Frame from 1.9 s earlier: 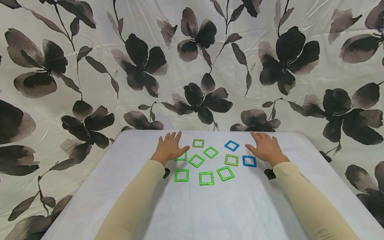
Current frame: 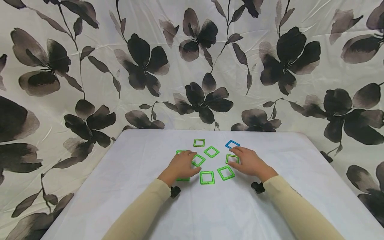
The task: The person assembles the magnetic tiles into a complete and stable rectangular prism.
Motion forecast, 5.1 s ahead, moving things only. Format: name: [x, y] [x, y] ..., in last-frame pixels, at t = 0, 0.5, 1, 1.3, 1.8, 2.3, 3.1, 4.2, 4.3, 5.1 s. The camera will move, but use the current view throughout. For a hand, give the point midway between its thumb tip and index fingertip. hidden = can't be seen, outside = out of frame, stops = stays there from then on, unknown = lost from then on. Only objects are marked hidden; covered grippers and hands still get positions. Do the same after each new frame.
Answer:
left hand: [193, 159] [197, 166] [201, 171] [202, 173] [204, 177] [206, 176] [206, 176] [206, 175] [205, 175] [191, 172]
right hand: [223, 156] [221, 161] [219, 167] [219, 169] [217, 172] [217, 173] [214, 175] stops

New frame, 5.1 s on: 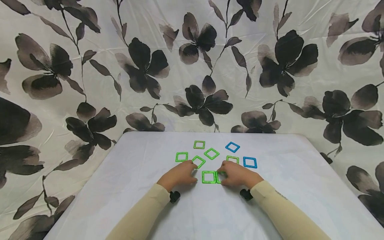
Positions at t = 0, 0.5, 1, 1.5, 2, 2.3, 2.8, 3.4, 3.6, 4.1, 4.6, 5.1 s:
green square magnetic tile: [184, 175] [187, 175] [187, 176] [190, 175] [192, 174] [194, 174] [197, 173] [199, 172] [199, 172] [201, 173] stops
left hand: [192, 173] [185, 176] [184, 176] [187, 174] [189, 172] [191, 170] [193, 169] [196, 169] stops

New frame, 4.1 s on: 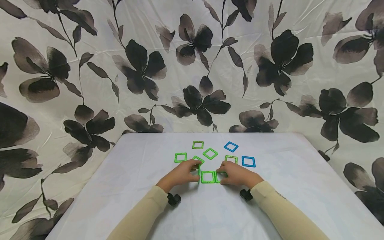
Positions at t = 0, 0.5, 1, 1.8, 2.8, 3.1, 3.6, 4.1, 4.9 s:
right hand: [212, 177] [212, 177] [212, 177] [212, 177] [227, 165] [234, 162] [240, 164] [243, 164] [242, 166]

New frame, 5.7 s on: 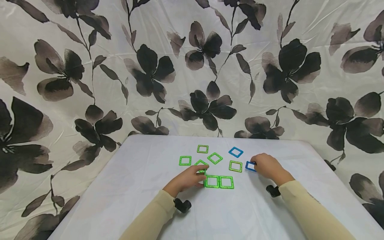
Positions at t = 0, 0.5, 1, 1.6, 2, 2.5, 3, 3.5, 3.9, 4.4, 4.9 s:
blue square magnetic tile: [252, 167] [245, 168] [238, 170] [230, 175] [225, 178] [221, 182] [216, 184] [216, 183] [214, 184] stops
right hand: [246, 165] [240, 165] [233, 167] [225, 170] [219, 173] [215, 177] [211, 179] [210, 179] [208, 179] stops

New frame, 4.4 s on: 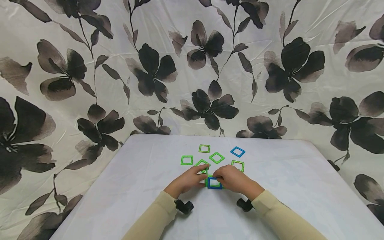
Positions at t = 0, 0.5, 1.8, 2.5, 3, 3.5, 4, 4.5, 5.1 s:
right hand: [209, 178] [208, 178] [212, 170] [219, 158] [225, 152] [228, 151] [230, 153] [231, 154] [233, 154]

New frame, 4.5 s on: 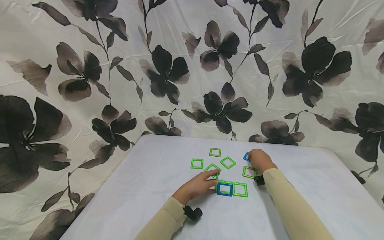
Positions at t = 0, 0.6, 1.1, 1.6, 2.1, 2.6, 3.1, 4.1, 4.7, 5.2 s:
blue square magnetic tile: [248, 157] [252, 157] [257, 158] [259, 159] [258, 163] [257, 166] [256, 171] [255, 183] [253, 193] [253, 195]
right hand: [243, 159] [246, 159] [250, 157] [252, 156] [250, 159] [250, 161] [250, 164] [245, 176] [243, 183] [243, 186]

